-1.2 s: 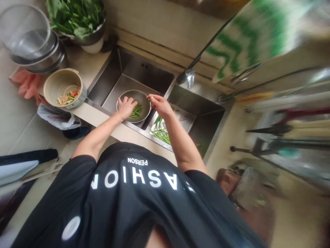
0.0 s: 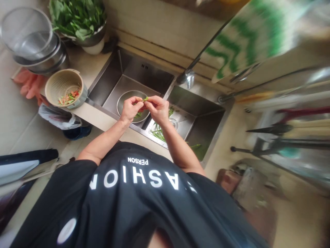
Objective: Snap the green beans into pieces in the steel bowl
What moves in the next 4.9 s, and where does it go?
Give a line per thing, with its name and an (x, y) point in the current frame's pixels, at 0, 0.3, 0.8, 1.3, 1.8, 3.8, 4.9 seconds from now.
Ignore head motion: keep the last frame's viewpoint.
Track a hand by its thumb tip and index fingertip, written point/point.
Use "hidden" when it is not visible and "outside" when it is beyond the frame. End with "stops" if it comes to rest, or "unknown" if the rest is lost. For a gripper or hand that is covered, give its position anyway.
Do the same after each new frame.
left hand: (143, 103)/(142, 101) (141, 104)/(139, 102) (144, 103)/(139, 100) (132, 106)/(127, 101) (138, 101)/(134, 97) (131, 102)/(130, 101) (136, 94)/(134, 89)
right hand: (145, 102)/(143, 102) (143, 103)/(140, 102) (146, 97)/(145, 101) (144, 97)/(148, 97) (140, 102)/(138, 104) unknown

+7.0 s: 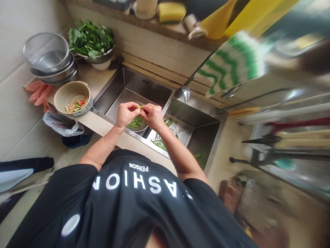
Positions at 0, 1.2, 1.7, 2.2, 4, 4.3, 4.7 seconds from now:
long green bean: (139, 107) (142, 115) (143, 109) (141, 107) (143, 107) (155, 103) (155, 105)
left hand: (140, 110)/(140, 108) (143, 107)/(140, 106) (144, 113)/(144, 112) (143, 112)/(142, 109) (143, 115)/(140, 120) (132, 110)/(132, 115) (138, 110)/(139, 111)
right hand: (139, 109)/(140, 114) (144, 106)/(140, 109) (145, 108)/(143, 109) (143, 110)/(141, 111) (144, 108)/(145, 112) (152, 103)/(153, 109) (152, 102)/(153, 107)

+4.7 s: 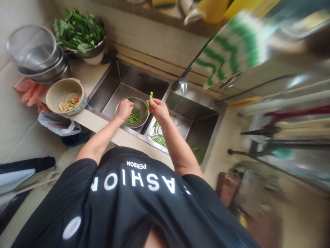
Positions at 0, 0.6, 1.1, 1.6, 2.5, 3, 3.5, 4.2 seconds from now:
long green bean: (150, 100) (142, 98) (145, 99) (142, 98) (150, 106) (149, 98) (141, 103) (142, 101)
left hand: (133, 106)/(135, 107) (142, 107)/(141, 105) (140, 107)/(140, 106) (141, 107)/(139, 106) (128, 100)/(124, 101) (134, 103)/(131, 102) (138, 106)/(137, 100) (139, 105)/(138, 106)
right hand: (147, 97)/(148, 102) (140, 102)/(139, 103) (142, 95)/(143, 104) (140, 106)/(140, 104) (159, 98)/(162, 103) (148, 104)/(145, 103) (141, 109)/(139, 111) (141, 105)/(140, 108)

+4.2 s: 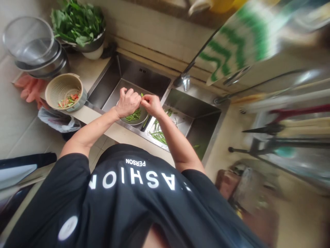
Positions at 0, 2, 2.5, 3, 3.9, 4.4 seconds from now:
long green bean: (142, 97) (141, 100) (139, 98) (133, 97) (141, 102) (149, 104)
right hand: (141, 102)/(140, 105) (137, 109)/(136, 109) (138, 106)/(136, 107) (137, 104)/(136, 101) (141, 104)/(140, 107) (147, 93)/(146, 94)

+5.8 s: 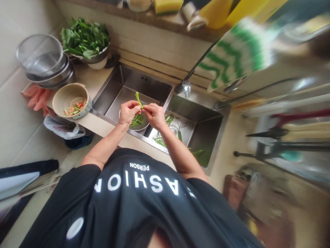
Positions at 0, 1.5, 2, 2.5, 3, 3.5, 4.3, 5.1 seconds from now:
long green bean: (139, 101) (147, 102) (149, 101) (148, 102) (147, 103) (150, 101) (148, 105) (162, 102)
left hand: (140, 106)/(139, 105) (144, 112)/(142, 110) (144, 112)/(144, 109) (144, 113)/(142, 109) (144, 114)/(143, 110) (146, 112)/(143, 109) (144, 112)/(142, 112) (133, 107)/(130, 107)
right hand: (142, 109)/(140, 110) (144, 108)/(141, 108) (146, 107)/(143, 107) (144, 111)/(142, 113) (145, 112)/(143, 112) (148, 108)/(146, 109) (145, 109)/(145, 109) (157, 108)/(159, 106)

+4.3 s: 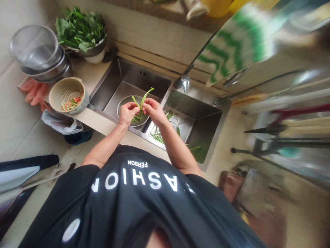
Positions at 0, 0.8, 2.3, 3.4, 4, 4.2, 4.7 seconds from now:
long green bean: (144, 99) (159, 97) (145, 96) (144, 98) (141, 103) (143, 104) (141, 108)
left hand: (140, 107)/(138, 106) (129, 102)/(126, 102) (132, 98)/(134, 102) unknown
right hand: (141, 104)/(142, 104) (153, 103)/(156, 101) (145, 106)/(147, 108) (142, 107)/(144, 108) (145, 108)/(145, 108) (146, 111)/(145, 106) (142, 110)/(141, 113)

